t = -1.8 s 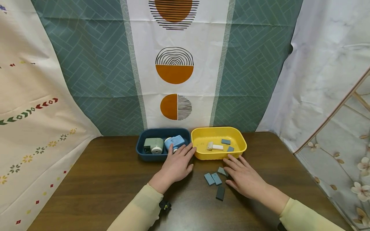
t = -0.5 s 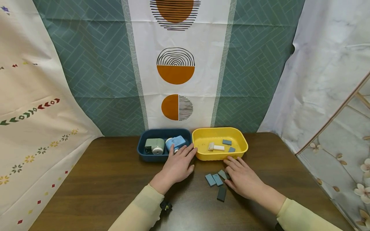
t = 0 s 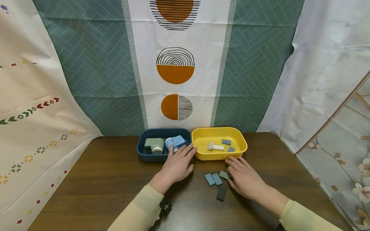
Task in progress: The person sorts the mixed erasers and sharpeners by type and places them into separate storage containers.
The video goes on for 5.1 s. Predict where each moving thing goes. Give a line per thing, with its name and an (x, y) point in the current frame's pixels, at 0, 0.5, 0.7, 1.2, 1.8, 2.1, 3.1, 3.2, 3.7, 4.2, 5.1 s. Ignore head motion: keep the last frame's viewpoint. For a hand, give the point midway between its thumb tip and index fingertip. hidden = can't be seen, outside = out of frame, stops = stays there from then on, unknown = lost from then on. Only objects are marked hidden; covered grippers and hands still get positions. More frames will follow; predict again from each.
gray-green eraser: (224, 175) (228, 173) (229, 172) (229, 169) (227, 160) (226, 155) (222, 144) (221, 143) (217, 138) (216, 135) (212, 133)
right hand: (228, 178) (232, 176) (233, 175) (233, 172) (231, 163) (230, 157) (225, 146) (224, 145) (220, 140) (218, 137) (214, 134)

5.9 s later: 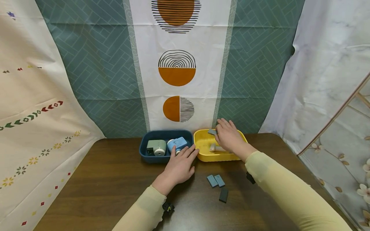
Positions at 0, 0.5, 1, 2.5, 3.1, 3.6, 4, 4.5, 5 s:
gray-green eraser: (212, 132) (212, 132) (212, 132) (210, 145) stops
right hand: (216, 134) (215, 134) (214, 133) (215, 135) (215, 141) (216, 144) (218, 148) (219, 152) (220, 157)

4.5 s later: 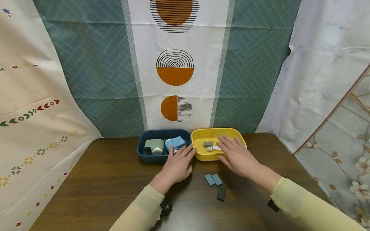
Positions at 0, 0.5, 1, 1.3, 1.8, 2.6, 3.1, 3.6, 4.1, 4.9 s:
right hand: (217, 151) (217, 156) (218, 161) (217, 165) (215, 171) (214, 175) (215, 176) (216, 179) stops

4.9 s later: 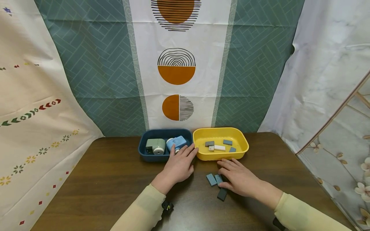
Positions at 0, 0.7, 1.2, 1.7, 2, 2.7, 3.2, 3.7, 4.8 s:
blue eraser: (219, 180) (219, 178) (220, 177) (222, 174) (222, 173) (223, 165) (224, 160) (224, 154) (223, 141)
right hand: (218, 181) (218, 179) (220, 178) (221, 176) (222, 174) (224, 167) (224, 162) (224, 157) (223, 142)

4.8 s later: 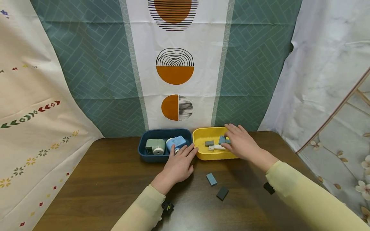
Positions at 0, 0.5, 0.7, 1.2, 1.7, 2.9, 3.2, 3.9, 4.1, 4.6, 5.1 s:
right hand: (223, 142) (222, 140) (222, 139) (222, 138) (222, 137) (220, 136) (221, 137) (222, 143) (222, 146) (222, 152) (222, 158)

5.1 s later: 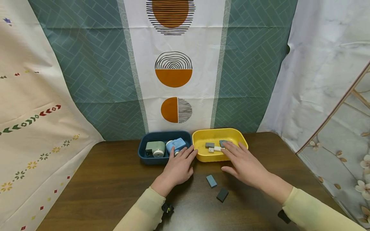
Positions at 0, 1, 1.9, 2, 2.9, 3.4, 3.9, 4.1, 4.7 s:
right hand: (221, 159) (220, 172) (220, 186) (220, 187) (222, 194) stops

